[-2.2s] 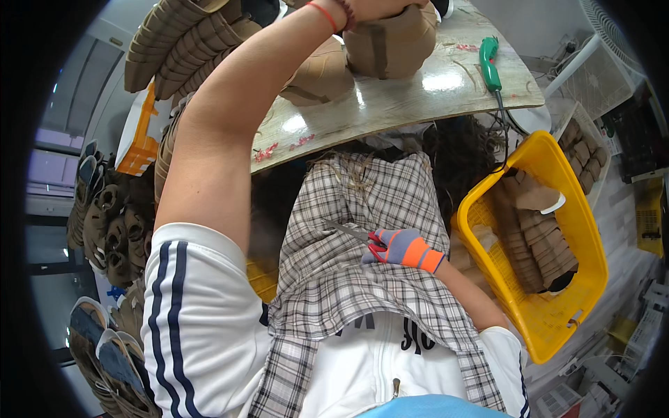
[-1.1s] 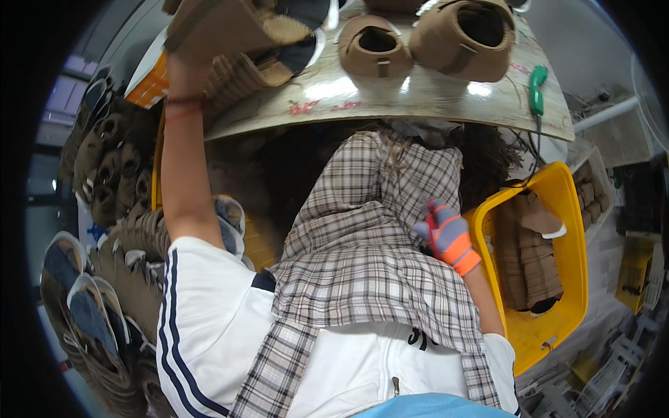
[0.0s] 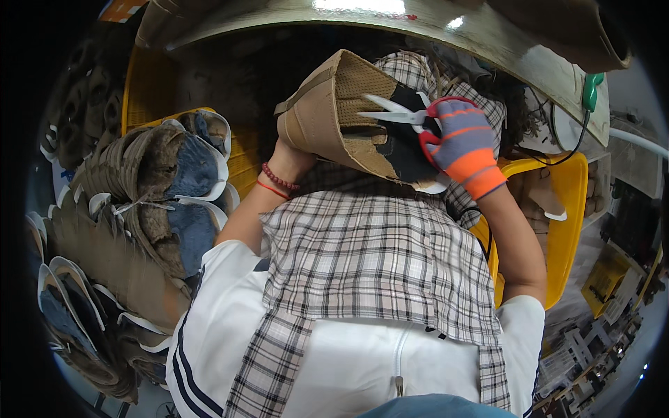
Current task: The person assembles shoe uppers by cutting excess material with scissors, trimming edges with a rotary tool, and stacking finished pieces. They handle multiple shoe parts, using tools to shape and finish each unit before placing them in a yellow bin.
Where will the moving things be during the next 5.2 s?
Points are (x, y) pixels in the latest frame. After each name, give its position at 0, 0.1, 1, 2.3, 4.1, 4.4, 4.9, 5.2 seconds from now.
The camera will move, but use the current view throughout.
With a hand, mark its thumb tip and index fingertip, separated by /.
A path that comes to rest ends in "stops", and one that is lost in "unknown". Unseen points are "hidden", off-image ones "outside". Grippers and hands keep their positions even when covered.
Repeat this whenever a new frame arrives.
red-handled scissors: (418, 118) (401, 113) (432, 120) (373, 144) (383, 157) (415, 153) (398, 160) (397, 158)
tan shoe upper with black toe lining: (353, 120) (353, 122) (358, 122) (344, 136) (347, 137) (353, 139) stops
left hand: (323, 120)/(322, 102) (320, 109)/(322, 97) (309, 98)/(318, 95) (300, 149)/(305, 141) (304, 147)/(310, 140) (307, 157)/(309, 143) (306, 154)/(314, 138) (305, 154)/(313, 139)
right hand: (429, 133)/(435, 113) (415, 128)/(419, 105) (440, 140)/(446, 123) (396, 159)/(396, 140) (400, 168)/(401, 148) (416, 175)/(434, 149) (398, 191)/(418, 159) (395, 189)/(417, 157)

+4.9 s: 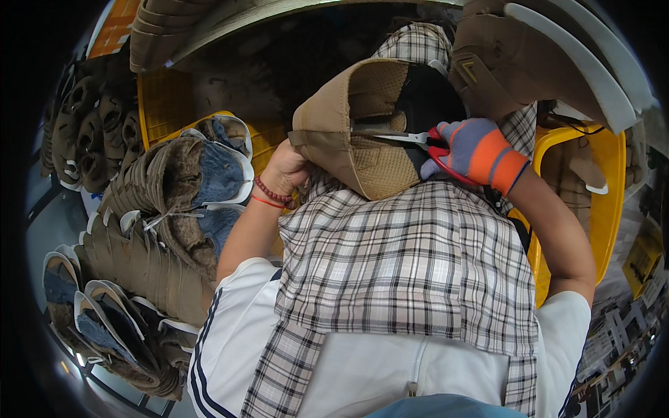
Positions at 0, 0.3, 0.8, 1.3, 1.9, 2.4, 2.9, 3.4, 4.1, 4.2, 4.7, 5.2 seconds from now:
red-handled scissors: (423, 139) (422, 137) (402, 137) (397, 137) (409, 128) (410, 128) (405, 120) (401, 127) (585, 138) (597, 95) (612, 55) (616, 70)
tan shoe upper with black toe lining: (371, 125) (372, 124) (364, 122) (362, 122) (359, 116) (362, 114) (363, 115) (362, 114) (257, 43) outside outside (398, 35)
nested stack of tan shoe uppers with white edges: (538, 63) (538, 63) (538, 63) (538, 63) (538, 63) (538, 63) (538, 63) (538, 63) (538, 63) (538, 63) (538, 63) (513, 18)
left hand: (324, 145)/(331, 127) (324, 144)/(331, 128) (321, 144)/(327, 127) (322, 146)/(325, 125) (303, 106)/(316, 94) (294, 102)/(313, 92) (302, 93)/(309, 97) (304, 96)/(317, 89) (182, 78)/(192, 44) (118, 65)/(121, 27) (129, 118)/(125, 71) (340, 41)/(337, 7)
right hand: (427, 173)/(446, 136) (422, 172)/(444, 134) (400, 182)/(432, 136) (393, 178)/(425, 137) (414, 144)/(419, 152) (405, 132)/(414, 145) (403, 130)/(416, 141) (382, 149)/(425, 139) (579, 124)/(567, 139) (591, 95)/(595, 105) (597, 49)/(597, 41) (513, 67)/(533, 21)

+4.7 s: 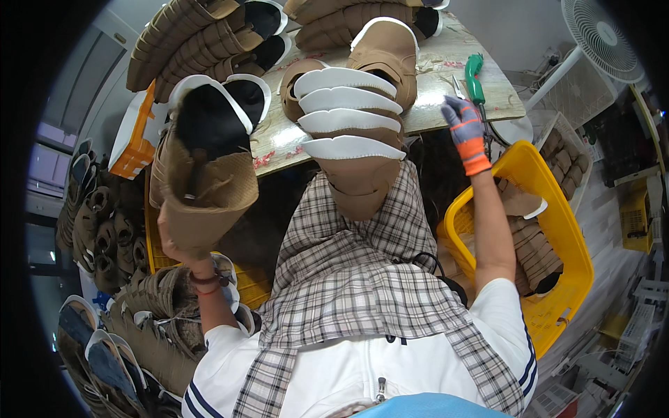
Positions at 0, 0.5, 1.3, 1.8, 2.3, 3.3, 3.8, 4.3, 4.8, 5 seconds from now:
tan shoe upper with black toe lining: (207, 167) (295, 188) (315, 47) (376, 32) (349, 37) hidden hidden hidden hidden hidden
nested stack of tan shoe uppers with white edges: (352, 141) (356, 145) (381, 48) (386, 38) (369, 38) (318, 58) (265, 215) (221, 130) (322, 237) (318, 234)
left hand: (171, 229)/(168, 202) (271, 198)/(265, 181) (275, 77)/(283, 46) (327, 84)/(358, 25) (332, 57)/(303, 43) (240, 87)/(252, 73) (228, 234)/(238, 193) (174, 151)/(191, 131) (278, 242)/(290, 233) (269, 237)/(253, 226)
right hand: (440, 108)/(446, 99) (377, 172)/(387, 128) (395, 36)/(399, 50) (394, 35)/(398, 50) (399, 32)/(398, 44) (391, 50)/(390, 47) (379, 213)/(373, 160) (380, 82)/(365, 42) (384, 246)/(389, 218) (385, 240)/(390, 220)

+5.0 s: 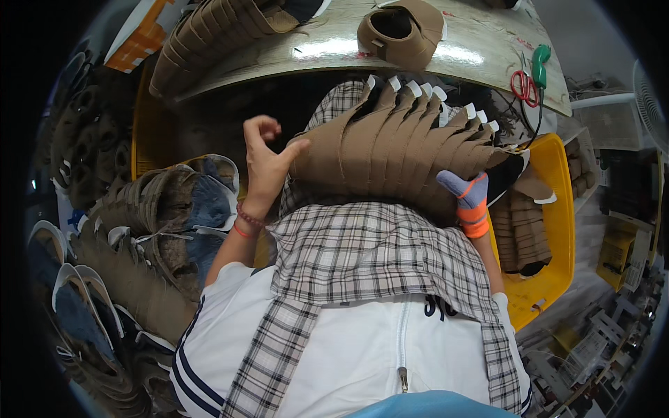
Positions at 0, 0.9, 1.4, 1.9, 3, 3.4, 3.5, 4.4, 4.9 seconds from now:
nested stack of tan shoe uppers with white edges: (402, 149) (420, 163) (426, 156) (410, 150) (398, 157) (399, 157) (401, 153) (346, 22) outside
left hand: (308, 141)/(288, 124) (392, 160)/(391, 159) (412, 167)/(447, 170) (421, 412)/outside outside outside outside (223, 153)/(212, 114) outside
right hand: (440, 177)/(447, 158) (498, 174)/(461, 154) (501, 172)/(459, 150) (469, 188)/(475, 172) (482, 178)/(470, 161) (482, 187)/(468, 176) (467, 182)/(459, 186) (442, 124)/(456, 45) outside

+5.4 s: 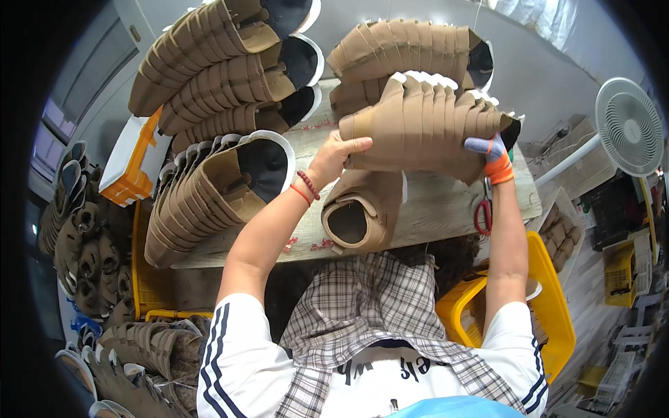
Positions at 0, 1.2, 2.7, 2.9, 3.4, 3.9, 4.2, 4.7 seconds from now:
nested stack of tan shoe uppers with white edges: (423, 131) (401, 149) (397, 149) (391, 145) (365, 308) (374, 306) stops
tan shoe upper with strap: (362, 212) (324, 262) hidden hidden hidden hidden hidden hidden
nested stack of tan shoe uppers: (408, 50) (408, 50) (408, 50) (408, 50) (408, 50) (408, 50) (408, 50) (409, 108)
left hand: (367, 140)/(375, 131) (300, 282)/(301, 268) (314, 183)/(316, 174) (324, 141)/(333, 139) (288, 334)/(306, 313) (244, 268)/(252, 263) (310, 76)/(321, 81) (349, 20)/(364, 29)
right hand: (468, 142)/(468, 116) (458, 178)/(467, 175) (482, 166)/(478, 163) (415, 139)/(430, 140) (397, 337)/(396, 303) (481, 285)/(477, 275) (490, 54)/(482, 59) (454, 23)/(448, 30)

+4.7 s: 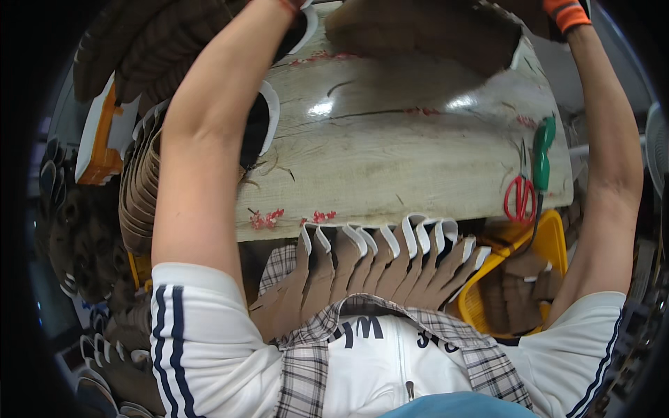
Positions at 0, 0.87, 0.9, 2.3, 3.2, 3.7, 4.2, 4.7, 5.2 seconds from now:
nested stack of tan shoe uppers: (428, 46) (396, 256) (397, 258) (362, 274) (351, 213) stops
thin white tying strip: hidden hidden hidden hidden (478, 378) (366, 319) (365, 403) (364, 382) (445, 342)
left hand: outside (229, 334)/(252, 305) (227, 336)/(248, 306) (398, 350)/(342, 252) (438, 395)/(440, 390) (228, 375)/(223, 372) (334, 391)/(333, 394) (354, 388)/(353, 390) (243, 326)/(247, 319)
right hand: outside (454, 329)/(468, 258) (457, 341)/(478, 262) (441, 215)/(442, 218) (556, 357)/(572, 343) (533, 292)/(536, 286) (500, 343)/(502, 331) (379, 388)/(373, 382) (464, 332)/(464, 329)

